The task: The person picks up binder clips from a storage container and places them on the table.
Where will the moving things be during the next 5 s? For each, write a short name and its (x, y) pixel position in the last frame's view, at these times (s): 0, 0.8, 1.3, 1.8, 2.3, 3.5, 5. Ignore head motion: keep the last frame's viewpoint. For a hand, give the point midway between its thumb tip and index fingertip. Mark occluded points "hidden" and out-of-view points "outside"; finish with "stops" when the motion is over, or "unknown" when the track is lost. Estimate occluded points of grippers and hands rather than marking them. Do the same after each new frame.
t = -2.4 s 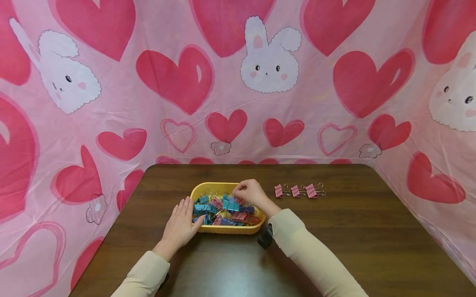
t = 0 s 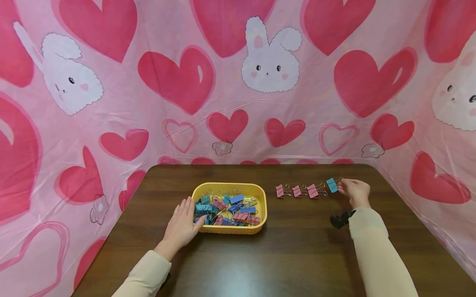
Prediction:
right hand: (344, 180) (343, 188) (348, 174) (319, 154) (280, 154) (237, 184) (240, 189)

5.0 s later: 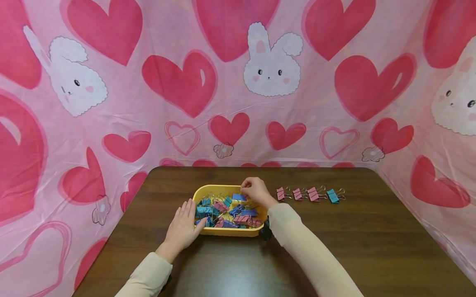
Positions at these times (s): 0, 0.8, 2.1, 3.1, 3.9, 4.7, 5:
blue binder clip: (239, 198) (250, 190) (282, 204) (283, 207) stops
right hand: (241, 191) (258, 184) (293, 201) (294, 205) (299, 196) (270, 186) (259, 192)

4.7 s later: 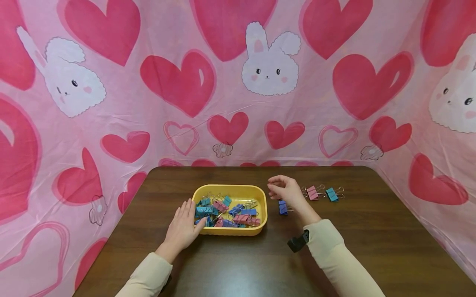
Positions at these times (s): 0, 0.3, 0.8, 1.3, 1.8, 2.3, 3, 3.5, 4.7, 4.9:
blue binder clip: (237, 210) (237, 210) (237, 210) (237, 210) (235, 210) (233, 205) (237, 188) (257, 185) (302, 202) (302, 205)
right hand: (269, 185) (258, 192) (249, 199) (241, 207) (237, 211) (237, 205) (248, 190) (269, 181) (314, 197) (313, 199)

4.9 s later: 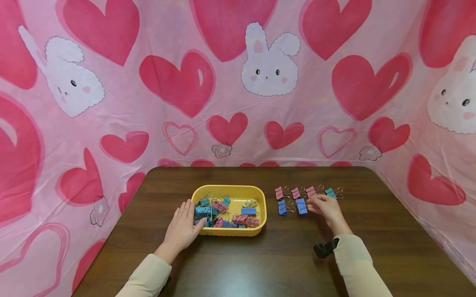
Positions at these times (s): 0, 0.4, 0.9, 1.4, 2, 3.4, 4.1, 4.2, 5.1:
blue binder clip: (228, 224) (228, 224) (228, 224) (228, 224) (228, 224) (228, 224) (230, 224) (230, 224) (236, 212)
right hand: (312, 200) (310, 201) (314, 196) (306, 183) (277, 172) (229, 213) (228, 218) (229, 217) (238, 201)

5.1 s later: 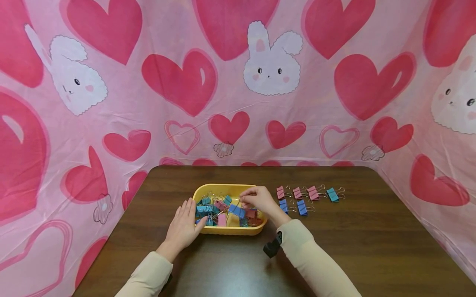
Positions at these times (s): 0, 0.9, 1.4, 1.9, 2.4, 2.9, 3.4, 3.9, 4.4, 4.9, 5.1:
blue binder clip: (237, 211) (263, 194) (291, 190) (315, 195) (320, 206) stops
right hand: (240, 200) (273, 184) (304, 182) (330, 190) (333, 200) (333, 201) (337, 195) (326, 180) (295, 173) (263, 185) (255, 192)

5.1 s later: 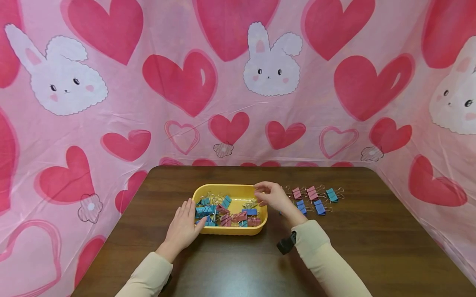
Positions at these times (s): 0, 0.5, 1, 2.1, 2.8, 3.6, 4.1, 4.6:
blue binder clip: (249, 212) (249, 212) (247, 211) (247, 193) (262, 185) (303, 182) (327, 188) (338, 202)
right hand: (254, 192) (246, 204) (245, 207) (252, 195) (269, 180) (316, 177) (340, 185) (352, 199)

